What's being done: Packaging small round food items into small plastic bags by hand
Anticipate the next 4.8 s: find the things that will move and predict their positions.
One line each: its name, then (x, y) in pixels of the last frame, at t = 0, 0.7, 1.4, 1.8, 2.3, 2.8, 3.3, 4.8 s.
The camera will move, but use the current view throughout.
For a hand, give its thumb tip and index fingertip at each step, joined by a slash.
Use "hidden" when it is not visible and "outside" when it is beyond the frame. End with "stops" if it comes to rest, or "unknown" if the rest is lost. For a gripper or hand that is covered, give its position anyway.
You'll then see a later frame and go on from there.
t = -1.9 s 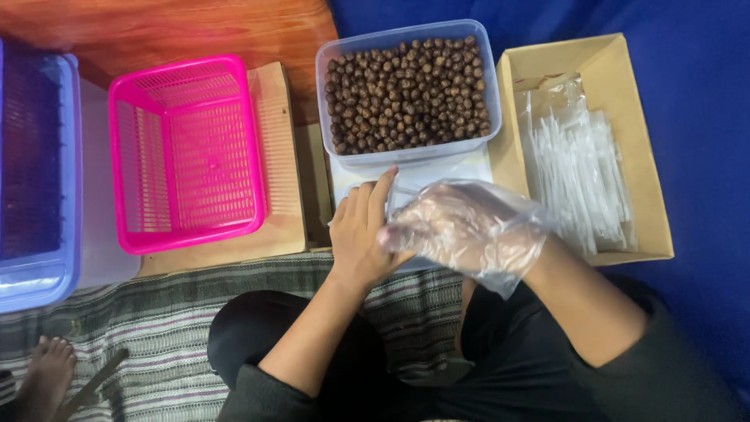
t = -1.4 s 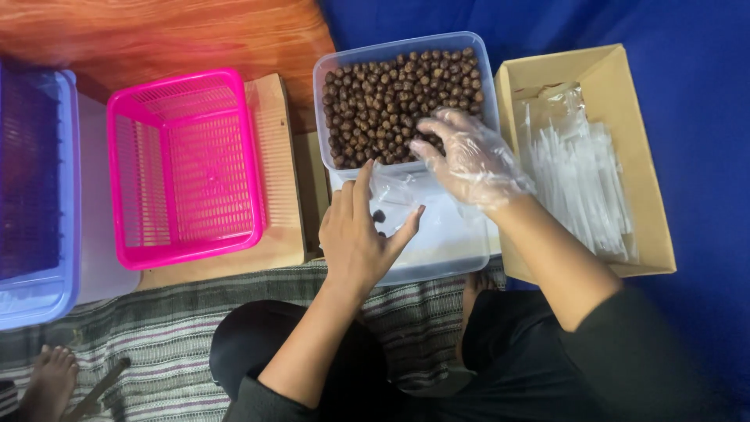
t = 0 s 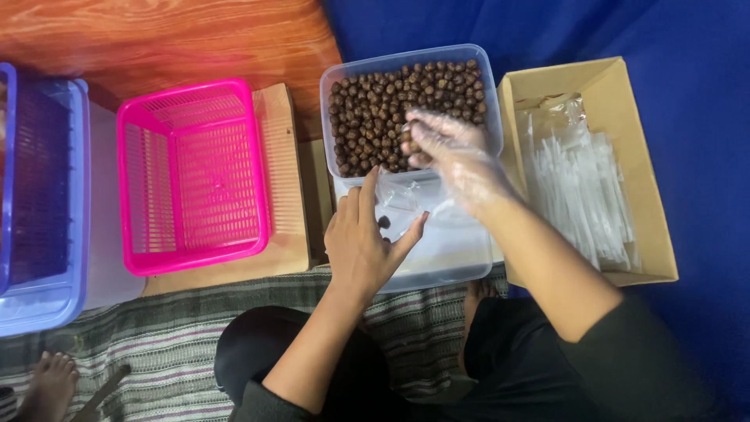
small clear zip bag of brown balls: (396, 206) (387, 214) (386, 213) (386, 239) (396, 185) (399, 196) (389, 193) (392, 205)
handful of brown balls: (414, 143) (395, 195) (381, 218) hidden hidden hidden hidden hidden
left hand: (424, 214)/(377, 170) (418, 220)/(368, 171) (417, 222)/(365, 172) (399, 268)/(392, 190) (380, 214)/(293, 166) (404, 216)/(373, 195) (372, 212)/(363, 198) (377, 207)/(374, 202)
right hand: (416, 127)/(413, 115) (402, 204)/(382, 181) (407, 188)/(385, 172) (379, 267)/(378, 239) (435, 209)/(432, 218) (437, 213)/(436, 214) (438, 213)/(420, 202) (430, 216)/(404, 192)

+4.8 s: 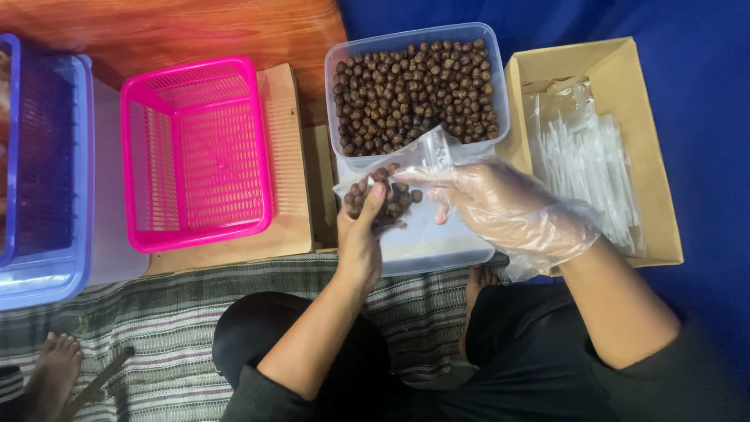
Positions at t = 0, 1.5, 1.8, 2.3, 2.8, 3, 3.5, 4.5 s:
small clear zip bag of brown balls: (396, 182) (390, 196) (392, 197) (382, 189) (385, 190) (389, 191) (392, 189) (391, 182)
handful of brown balls: hidden hidden hidden hidden (437, 125) (440, 124) (446, 127) (426, 105)
left hand: (381, 183)/(378, 181) (426, 217)/(382, 143) (421, 212)/(380, 147) (415, 200)/(359, 141) (417, 201)/(366, 142) (419, 201)/(369, 143) (422, 200)/(376, 144) (416, 191)/(368, 143)
right hand: (435, 192)/(409, 168) (405, 207)/(392, 187) (399, 197)/(382, 175) (410, 136)/(419, 88) (433, 136)/(432, 118) (436, 133)/(435, 119) (438, 130)/(431, 126) (429, 94)/(425, 80)

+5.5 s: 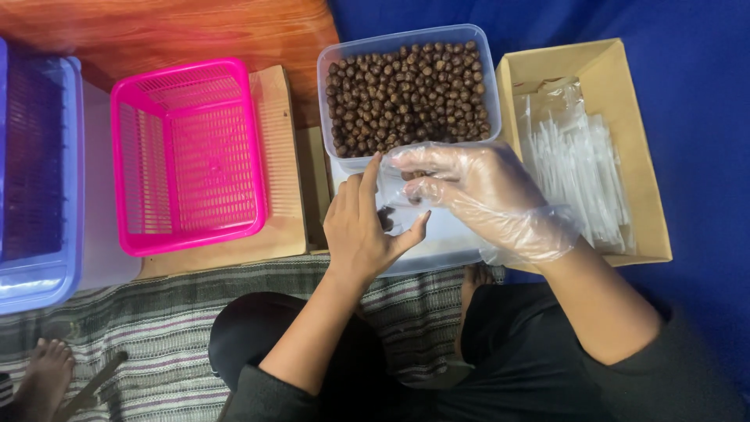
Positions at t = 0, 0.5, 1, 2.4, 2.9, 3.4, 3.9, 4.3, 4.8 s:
small clear zip bag of brown balls: (394, 202) (397, 209) (389, 213) (372, 190) (374, 190) (376, 188) (375, 190) (378, 192) (383, 199)
handful of brown balls: (411, 176) (393, 202) hidden hidden hidden hidden hidden hidden hidden
handful of brown balls: hidden hidden hidden (419, 135) (417, 136) (425, 124) (405, 120) (387, 159) (388, 176)
left hand: (426, 212)/(378, 158) (429, 215)/(378, 161) (415, 225)/(377, 170) (403, 200)/(347, 147) (405, 199)/(347, 147) (406, 201)/(352, 148) (404, 196)/(352, 150) (407, 197)/(353, 150) (414, 208)/(362, 159)
right hand: (402, 192)/(390, 164) (409, 185)/(378, 141) (386, 262)/(368, 159) (408, 145)/(416, 125) (407, 142)/(406, 124) (414, 134)/(409, 114) (404, 108)/(396, 90) (386, 176)/(372, 136) (385, 176)/(367, 144)

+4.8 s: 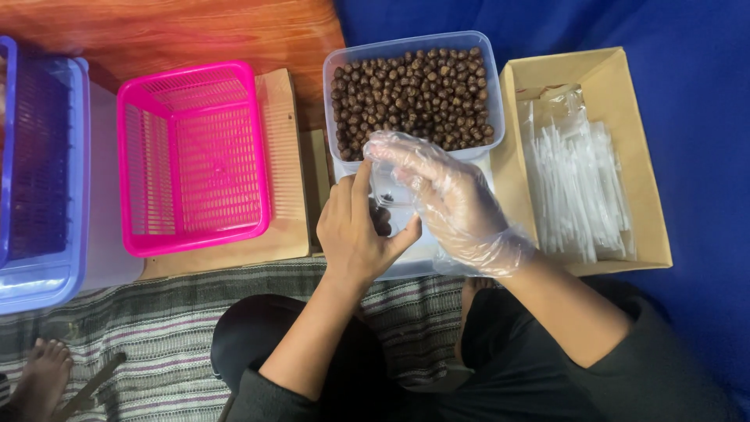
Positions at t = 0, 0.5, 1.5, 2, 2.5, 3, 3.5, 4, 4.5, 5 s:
handful of brown balls: hidden hidden hidden hidden hidden (423, 142) (419, 148) (425, 132) (435, 116) (405, 149)
left hand: (420, 211)/(369, 162) (416, 205)/(360, 152) (427, 229)/(379, 166) (433, 231)/(381, 165) (417, 209)/(368, 158) (414, 209)/(363, 157) (417, 209)/(368, 158) (417, 210)/(367, 158) (418, 205)/(369, 155) (419, 204)/(368, 155)
right hand: (393, 178)/(377, 147) (412, 165)/(394, 138) (400, 207)/(390, 206) (382, 217)/(416, 242) (443, 103)/(439, 105) (414, 150)/(420, 134) (419, 150)/(412, 152) (417, 133)/(408, 116) (428, 112)/(428, 90) (395, 162)/(389, 128)

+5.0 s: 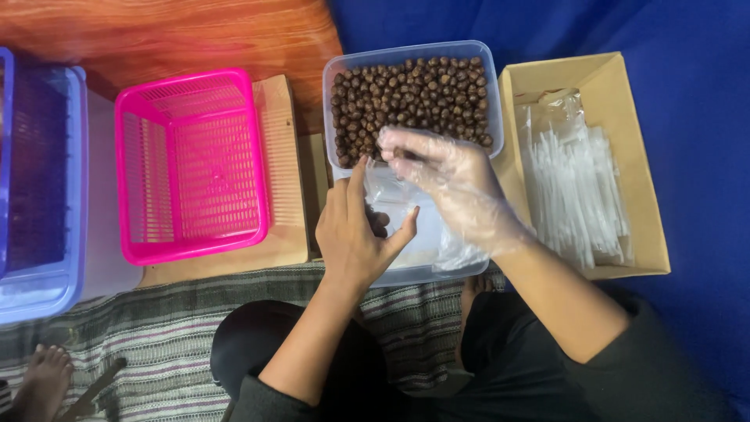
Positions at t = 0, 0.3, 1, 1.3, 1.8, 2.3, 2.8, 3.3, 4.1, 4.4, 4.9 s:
small clear zip bag of brown balls: (386, 202) (385, 205) (387, 209) (384, 212) (388, 215) (390, 217) (410, 226) (405, 236) (390, 169) (399, 193) (402, 187)
handful of brown balls: (401, 154) (394, 177) (389, 199) (385, 206) hidden hidden hidden hidden hidden hidden hidden
left hand: (416, 208)/(365, 159) (416, 209)/(363, 159) (417, 217)/(363, 167) (416, 219)/(362, 165) (420, 223)/(376, 166) (425, 225)/(381, 166) (433, 248)/(424, 225) (432, 239)/(414, 237) (374, 196)/(370, 181) (399, 217)/(394, 190) (390, 203)/(403, 187)
right hand: (391, 167)/(385, 133) (390, 188)/(375, 160) (415, 168)/(378, 141) (404, 222)/(387, 187) (411, 228)/(390, 204) (418, 233)/(398, 224) (448, 221)/(440, 198) (431, 221)/(415, 203) (441, 184)/(428, 146) (438, 209)/(419, 184) (438, 182)/(429, 163)

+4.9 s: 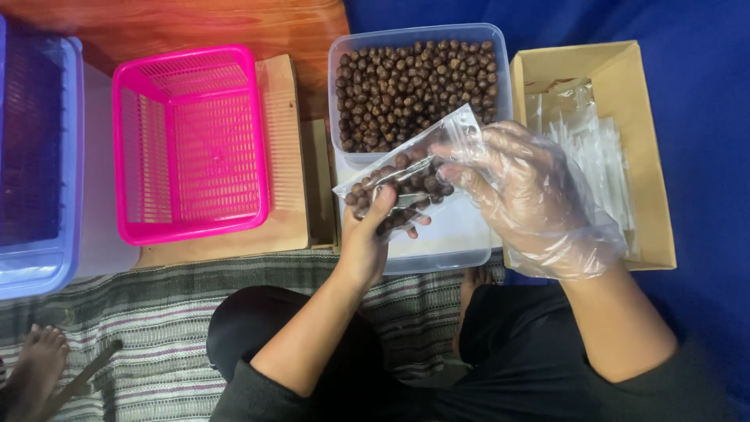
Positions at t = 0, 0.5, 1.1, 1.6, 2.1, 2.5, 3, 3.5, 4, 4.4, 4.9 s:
small clear zip bag of brown balls: (407, 173) (400, 179) (401, 177) (399, 171) (398, 179) (394, 160) (387, 197) (384, 190) (386, 183) (386, 183) (386, 192)
handful of brown balls: hidden hidden hidden hidden hidden hidden hidden (435, 121) (436, 113) (436, 143) (387, 194)
left hand: (394, 190)/(406, 174) (410, 207)/(409, 189) (403, 202)/(399, 178) (376, 192)/(397, 171) (394, 201)/(395, 189) (389, 182)/(320, 153) (428, 212)/(378, 146) (417, 201)/(365, 140) (416, 196)/(368, 141) (415, 193)/(367, 145) (421, 206)/(365, 150)
right hand: (446, 168)/(437, 148) (455, 186)/(429, 156) (454, 187)/(434, 157) (449, 188)/(434, 160) (452, 193)/(422, 174) (456, 179)/(427, 159) (410, 214)/(385, 191) (423, 130)/(420, 111) (429, 119)/(421, 110) (407, 146)/(398, 130) (436, 147)/(404, 136)

